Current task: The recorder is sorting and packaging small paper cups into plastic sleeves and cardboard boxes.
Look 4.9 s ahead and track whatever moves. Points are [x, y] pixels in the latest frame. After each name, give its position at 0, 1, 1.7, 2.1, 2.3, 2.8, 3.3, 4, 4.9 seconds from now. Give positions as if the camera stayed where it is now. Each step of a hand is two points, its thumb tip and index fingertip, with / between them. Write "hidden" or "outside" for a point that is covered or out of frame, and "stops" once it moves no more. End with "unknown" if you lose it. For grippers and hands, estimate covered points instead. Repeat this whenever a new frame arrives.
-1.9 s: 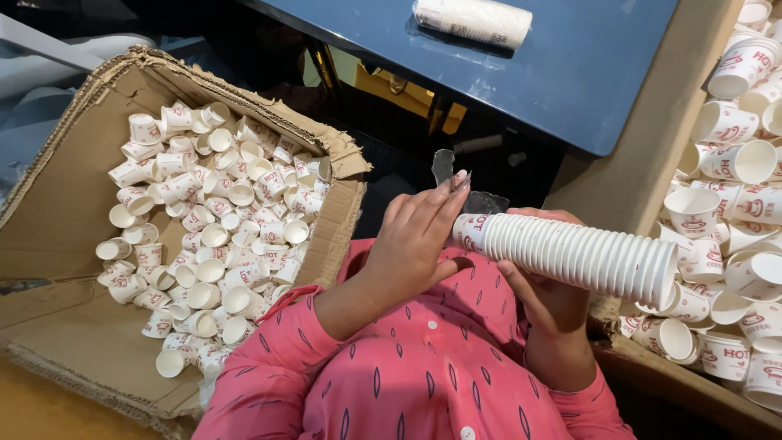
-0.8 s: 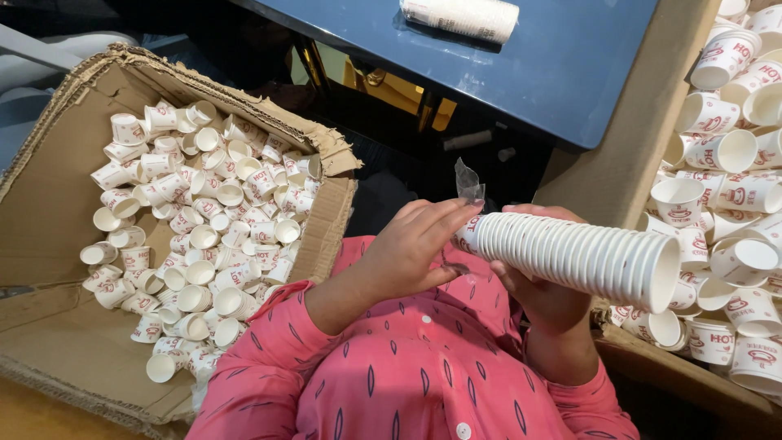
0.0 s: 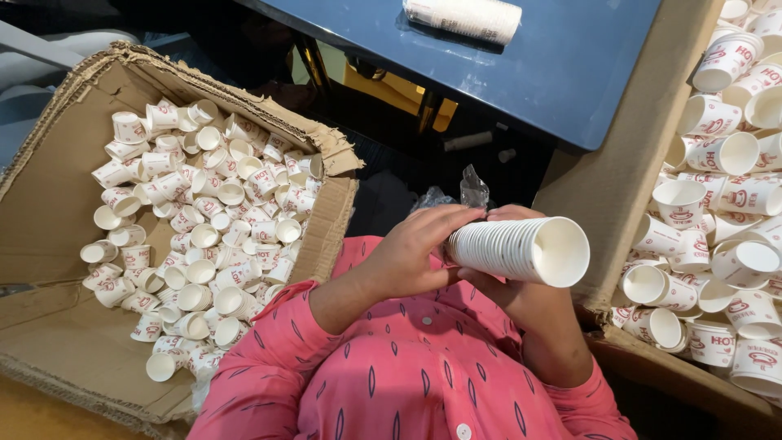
tall stack of white paper cups: [516, 249] [510, 254] [482, 222] [485, 224] [473, 224] [467, 232] [464, 238] [468, 255] [432, 249]
clear plastic sleeve: [470, 196] [491, 205] [468, 188] [468, 180] [466, 182] [464, 184] [466, 189] [481, 235] [434, 256]
left hand: [469, 274]/[479, 211] [479, 280]/[500, 220] [471, 257]/[474, 197] [477, 257]/[472, 188] [473, 256]/[470, 185] [473, 267]/[470, 181] [465, 281]/[469, 191] [480, 287]/[491, 239] [411, 168]/[426, 179]
right hand: [461, 273]/[501, 217] [487, 276]/[536, 244] [475, 272]/[560, 221] [485, 248]/[497, 235] [482, 242]/[487, 247] [478, 252]/[484, 250] [472, 273]/[483, 277] [486, 252]/[496, 251] [450, 229]/[475, 195]

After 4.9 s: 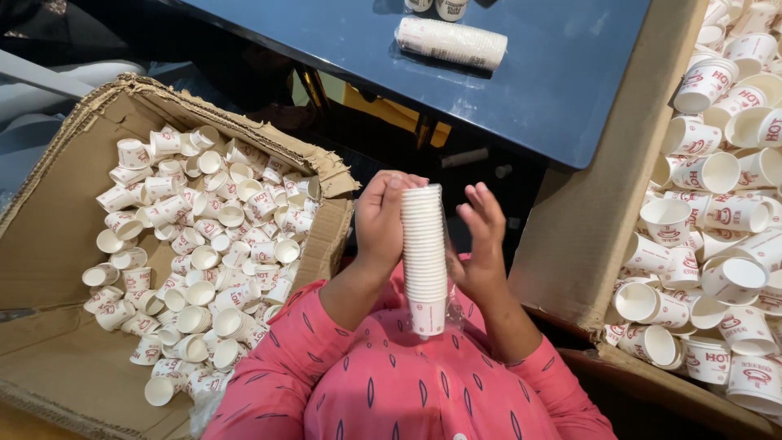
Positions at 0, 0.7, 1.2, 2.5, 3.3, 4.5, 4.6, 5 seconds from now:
tall stack of white paper cups: [424, 259] [480, 215] [410, 45] outside stops
clear plastic sleeve: [426, 266] [483, 215] [410, 45] outside stops
stack of white paper cups: hidden hidden hidden hidden hidden [711, 161] [730, 157] [710, 186]
white paper cup with red print: hidden hidden hidden hidden outside [737, 165] hidden hidden
left hand: [401, 182]/[416, 192] [432, 224]/[432, 192] [422, 91]/[401, 60] [633, 251]/[664, 198] [737, 115]/outside [712, 151]/[724, 148] [726, 170]/[752, 142] [709, 205]/[717, 155]
right hand: [441, 239]/[464, 206] [450, 237]/[461, 207] [539, 311]/[562, 277] [640, 253]/[659, 205] outside [724, 194]/outside [711, 193]/[780, 140] outside

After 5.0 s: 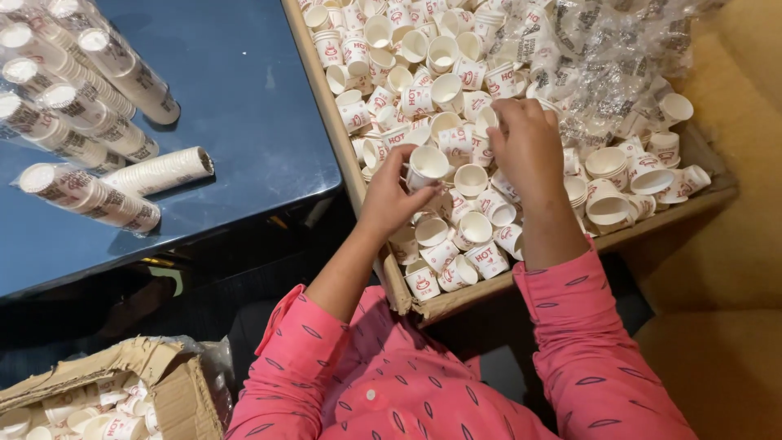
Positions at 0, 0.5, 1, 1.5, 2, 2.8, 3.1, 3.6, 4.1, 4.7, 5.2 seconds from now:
stack of white paper cups: [425, 169] [432, 181] [426, 168] [423, 163] [412, 161] [427, 177] [460, 197] [430, 184] [436, 188] [430, 191] [406, 248]
white paper cup with red print: [606, 204] [606, 204] [606, 204] [607, 163] hidden hidden hidden hidden hidden hidden hidden
short stack of paper cups: [572, 193] [572, 193] [572, 193] [572, 193] [561, 188] [463, 195] hidden hidden hidden hidden hidden
few nested paper cups with red print: hidden hidden hidden hidden hidden hidden hidden hidden hidden [577, 171] [508, 244]
left hand: [436, 182]/[411, 146] [441, 200]/[431, 156] [434, 197]/[426, 143] [434, 183]/[408, 142] [436, 182]/[408, 147] [429, 199]/[416, 165] [452, 217]/[446, 191] [442, 201]/[414, 164] [447, 205]/[419, 156] [444, 207]/[416, 159] [400, 276]/[409, 225]
right hand: [489, 133]/[499, 98] [451, 159]/[439, 149] [484, 165]/[481, 134] [586, 184]/[617, 146] [552, 202]/[562, 168] [450, 223]/[466, 157] [461, 228]/[462, 173] [521, 260]/[526, 196] [534, 202]/[537, 178] [541, 205]/[554, 169] [497, 248]/[476, 207]

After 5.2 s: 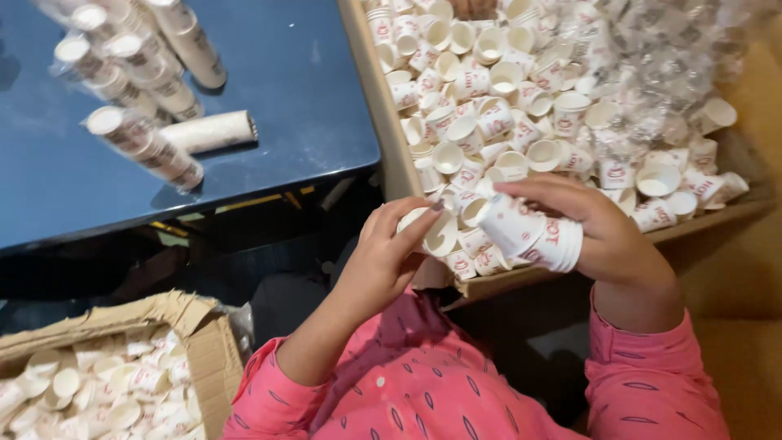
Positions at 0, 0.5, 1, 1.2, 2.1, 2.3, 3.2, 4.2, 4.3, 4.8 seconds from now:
stack of white paper cups: [425, 231] [372, 274] [367, 277] [350, 276] [366, 245] [354, 239] [352, 263] [360, 260] stops
few nested paper cups with red print: [532, 232] [399, 261] hidden hidden hidden hidden hidden hidden hidden hidden
white paper cup with red print: hidden hidden hidden hidden hidden [521, 60] [366, 255] hidden hidden hidden
white paper cup with red print: hidden hidden hidden hidden hidden hidden hidden [477, 112] [484, 106] [369, 243]
left hand: [417, 259]/[430, 208] [380, 303]/[365, 253] [370, 312]/[311, 247] [357, 306]/[307, 245] [375, 266]/[349, 218] [359, 265]/[338, 217] [366, 282]/[346, 232] [370, 288]/[359, 244] [370, 282]/[356, 242] [372, 277]/[362, 243]
right hand: [520, 236]/[501, 193] [394, 257]/[374, 222] [510, 179]/[511, 140] [536, 137]/[548, 103] [408, 219]/[401, 183] [498, 77]/[510, 59] [385, 280]/[371, 253] [468, 124]/[480, 109] [473, 114]/[487, 106] [388, 249]/[368, 222]

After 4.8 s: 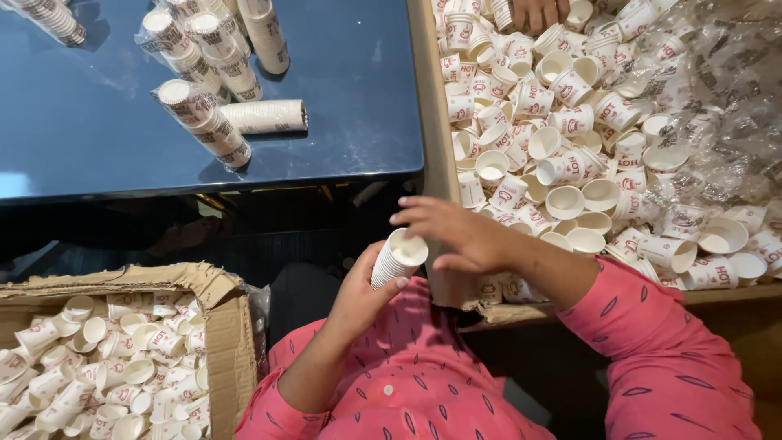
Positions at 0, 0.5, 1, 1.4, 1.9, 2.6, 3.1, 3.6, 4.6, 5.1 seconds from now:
stack of white paper cups: [398, 258] [396, 267] [388, 258] [388, 254] [418, 283] [356, 254] [378, 252] [395, 243] [322, 231] [332, 232]
white paper cup with red print: hidden hidden [428, 209] [401, 241] hidden hidden hidden hidden hidden hidden
white paper cup with red print: hidden hidden [464, 238] [439, 259] hidden hidden hidden hidden hidden hidden
few nested paper cups with red print: hidden hidden hidden hidden hidden hidden [439, 204] [413, 226] hidden hidden
white paper cup with red print: hidden hidden hidden hidden hidden hidden [481, 232] [462, 258] hidden hidden
left hand: [406, 280]/[400, 246] [404, 292]/[397, 253] [398, 279]/[381, 242] [398, 280]/[383, 241] [416, 305]/[404, 258] [362, 289]/[348, 240] [384, 277]/[365, 242] [396, 278]/[383, 240] [309, 253]/[329, 227] [322, 253]/[334, 229]
right hand: [431, 256]/[414, 227] [497, 175]/[492, 149] [447, 252]/[442, 205] [424, 267]/[403, 239] [444, 269]/[403, 233] [505, 201]/[501, 163] [471, 248]/[476, 194] [457, 285]/[448, 237] [483, 227]/[484, 209] [508, 211]/[505, 192]

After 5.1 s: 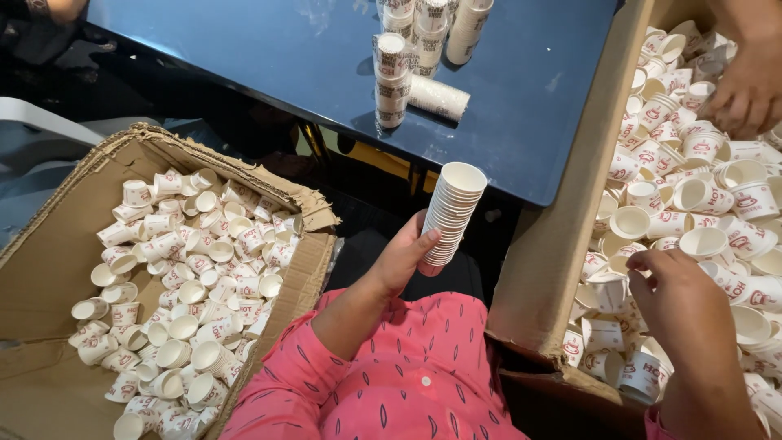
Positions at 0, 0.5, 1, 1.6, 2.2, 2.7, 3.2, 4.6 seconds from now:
stack of white paper cups: [451, 216] [458, 224] [500, 272] [515, 273] [556, 265] outside outside [559, 299]
clear plastic sleeve: hidden hidden hidden hidden hidden hidden outside [485, 257]
white paper cup with red print: hidden [595, 285] [583, 248] [557, 261] [600, 246] hidden hidden hidden
left hand: [437, 229]/[449, 215] [445, 237]/[454, 220] [479, 289]/[485, 272] [486, 296]/[493, 279] [516, 270]/[507, 218] [678, 303]/[696, 279] [763, 247]/outside [412, 285]/[422, 267]
right hand: [621, 283]/[625, 265] [596, 301]/[604, 269] [589, 274]/[612, 234] [555, 285]/[568, 263] [519, 306]/[628, 237] outside outside [564, 325]/[620, 241]

